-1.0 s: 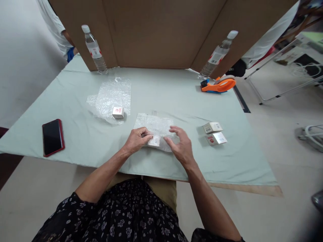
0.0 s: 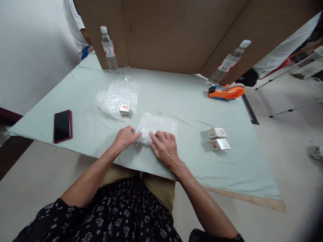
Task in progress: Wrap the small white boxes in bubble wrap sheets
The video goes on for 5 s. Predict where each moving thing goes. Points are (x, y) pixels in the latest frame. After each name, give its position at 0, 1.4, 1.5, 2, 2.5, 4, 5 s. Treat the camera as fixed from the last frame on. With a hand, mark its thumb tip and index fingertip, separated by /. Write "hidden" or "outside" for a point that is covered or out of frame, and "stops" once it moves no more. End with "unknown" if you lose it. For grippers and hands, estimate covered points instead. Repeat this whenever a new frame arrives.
small white box: (146, 138) (156, 141) (157, 140) (160, 144) (162, 144) (157, 145) (159, 144)
bubble wrap sheet: (157, 129) (163, 130) (163, 132) (165, 133) (163, 134) (157, 133) (158, 133)
left hand: (140, 133)/(135, 133) (150, 139)/(155, 142) (151, 138)/(153, 143) (153, 140)/(157, 140) (153, 142)/(158, 140) (155, 143)/(159, 128) (157, 141)/(161, 131)
right hand: (151, 142)/(149, 134) (161, 145)/(155, 138) (170, 145)/(168, 138) (167, 142)/(180, 136) (168, 142)/(178, 136) (161, 143)/(154, 142) (166, 128)/(159, 125)

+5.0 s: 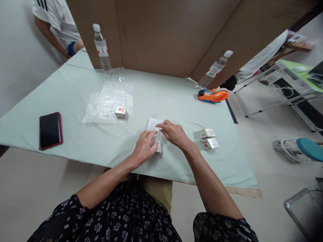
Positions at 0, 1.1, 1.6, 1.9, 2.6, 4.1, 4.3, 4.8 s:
small white box: (156, 146) (157, 147) (157, 145) (157, 145) (155, 146) (152, 146) (152, 145) (149, 146)
bubble wrap sheet: (155, 134) (155, 135) (156, 133) (158, 137) (155, 145) (151, 145) (153, 143) (149, 145)
left hand: (154, 143)/(158, 133) (155, 144)/(159, 138) (154, 143)/(159, 140) (154, 142)/(158, 139) (153, 143)/(155, 140) (152, 148)/(153, 135) stops
right hand: (163, 130)/(155, 127) (155, 125)/(159, 124) (157, 121)/(161, 122) (159, 124)/(163, 125) (155, 148)/(154, 146) (159, 139)/(157, 138) (161, 137)/(161, 136) (152, 139)/(149, 141)

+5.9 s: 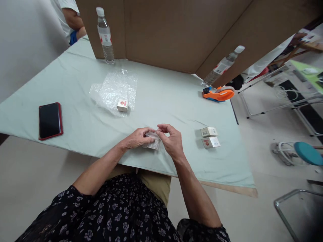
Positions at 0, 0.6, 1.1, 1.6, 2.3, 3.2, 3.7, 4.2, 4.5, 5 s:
small white box: (152, 141) (152, 142) (153, 141) (152, 140) (154, 141) (197, 110) stops
bubble wrap sheet: (152, 140) (152, 141) (153, 140) (152, 140) (154, 141) (197, 110) (198, 110) (196, 110) (196, 110) (197, 107)
left hand: (156, 140)/(158, 133) (154, 140)/(156, 134) (157, 138)/(158, 133) (154, 138)/(157, 135) (156, 138)/(157, 136) (160, 138)/(163, 133) (158, 138)/(163, 136) (158, 138)/(163, 137) (158, 138)/(163, 137) (156, 138)/(160, 135)
right hand: (158, 131)/(157, 127) (156, 139)/(154, 137) (157, 137)/(153, 136) (160, 145)/(152, 140) (160, 145)/(156, 138) (195, 114)/(201, 101) (196, 112)/(199, 104) (199, 111)/(198, 105) (199, 111)/(197, 105) (196, 101)/(196, 96)

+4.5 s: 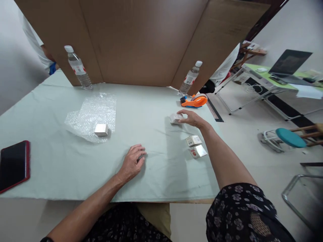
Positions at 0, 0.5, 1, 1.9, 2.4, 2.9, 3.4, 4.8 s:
small white box: (101, 130) (101, 130) (103, 128) (143, 145) (163, 156) (139, 162) (131, 164) (132, 163)
bubble wrap sheet: (85, 126) (85, 126) (85, 126) (83, 119) (123, 145) (131, 156) stops
left hand: (142, 157)/(147, 155) (138, 159)/(142, 154) (84, 142)/(90, 131) (66, 114)/(72, 113) (126, 167)/(132, 170) (120, 182)/(125, 182) (119, 182)/(121, 181) (123, 176)/(125, 176)
right hand: (178, 120)/(176, 114) (170, 113)/(170, 108) (103, 132)/(102, 119) (143, 148)/(146, 139) (164, 163)/(168, 145) (140, 169)/(137, 156) (132, 170)/(129, 158) (136, 169)/(131, 154)

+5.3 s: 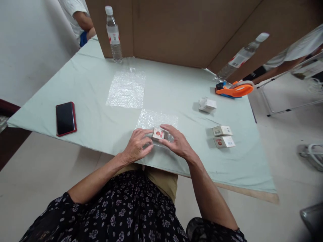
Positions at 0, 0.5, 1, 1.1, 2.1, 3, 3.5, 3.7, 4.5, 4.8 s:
small white box: (159, 134) (160, 134) (159, 137) (159, 137) (149, 136) (148, 137) (148, 137) (149, 137) (160, 138) (162, 141)
bubble wrap sheet: (157, 132) (159, 126) (159, 129) (159, 129) (159, 128) (160, 129) (162, 128) (164, 128) (168, 133) (164, 131)
left hand: (152, 143)/(151, 145) (156, 132)/(156, 134) (155, 134)/(154, 137) (155, 134)/(154, 136) (142, 134)/(142, 128) (142, 134)/(136, 132) (147, 133)/(144, 132) (150, 133)/(149, 131) (156, 138)/(159, 139) (156, 140)/(159, 140)
right hand: (162, 139)/(160, 127) (165, 135)/(167, 138) (163, 136)/(165, 139) (168, 134)/(170, 137) (158, 140)/(154, 135) (158, 139)/(153, 135) (157, 139)/(154, 138) (158, 139)/(154, 137) (180, 145)/(182, 142) (171, 142)/(180, 136)

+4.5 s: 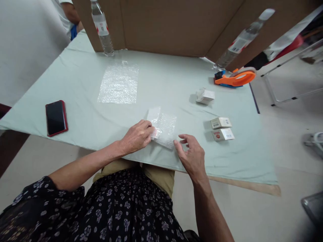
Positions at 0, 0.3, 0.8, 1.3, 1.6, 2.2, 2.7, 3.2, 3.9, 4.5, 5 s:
small white box: (153, 133) (156, 136) (157, 137) (158, 137) (158, 137) (157, 138) (153, 137) (156, 138) (158, 139) stops
bubble wrap sheet: (161, 127) (158, 126) (158, 126) (157, 126) (156, 125) (153, 125) (153, 124) (155, 125) (157, 127) stops
left hand: (150, 133)/(153, 134) (150, 136)/(153, 136) (152, 136)/(152, 136) (151, 136)/(152, 136) (152, 136)/(153, 136) (153, 136)/(156, 136) (149, 135)/(151, 128) (154, 136)/(152, 135) (155, 137)/(161, 128) (156, 137)/(163, 133) (157, 137)/(162, 133)
right hand: (175, 139)/(177, 136) (165, 137)/(176, 130) (161, 132)/(170, 123) (163, 135)/(166, 139) (163, 132)/(165, 137) (161, 134)/(156, 136) (156, 139)/(154, 137) (164, 132)/(159, 130) (161, 124)/(157, 127) (162, 121)/(167, 116) (157, 118)/(161, 120)

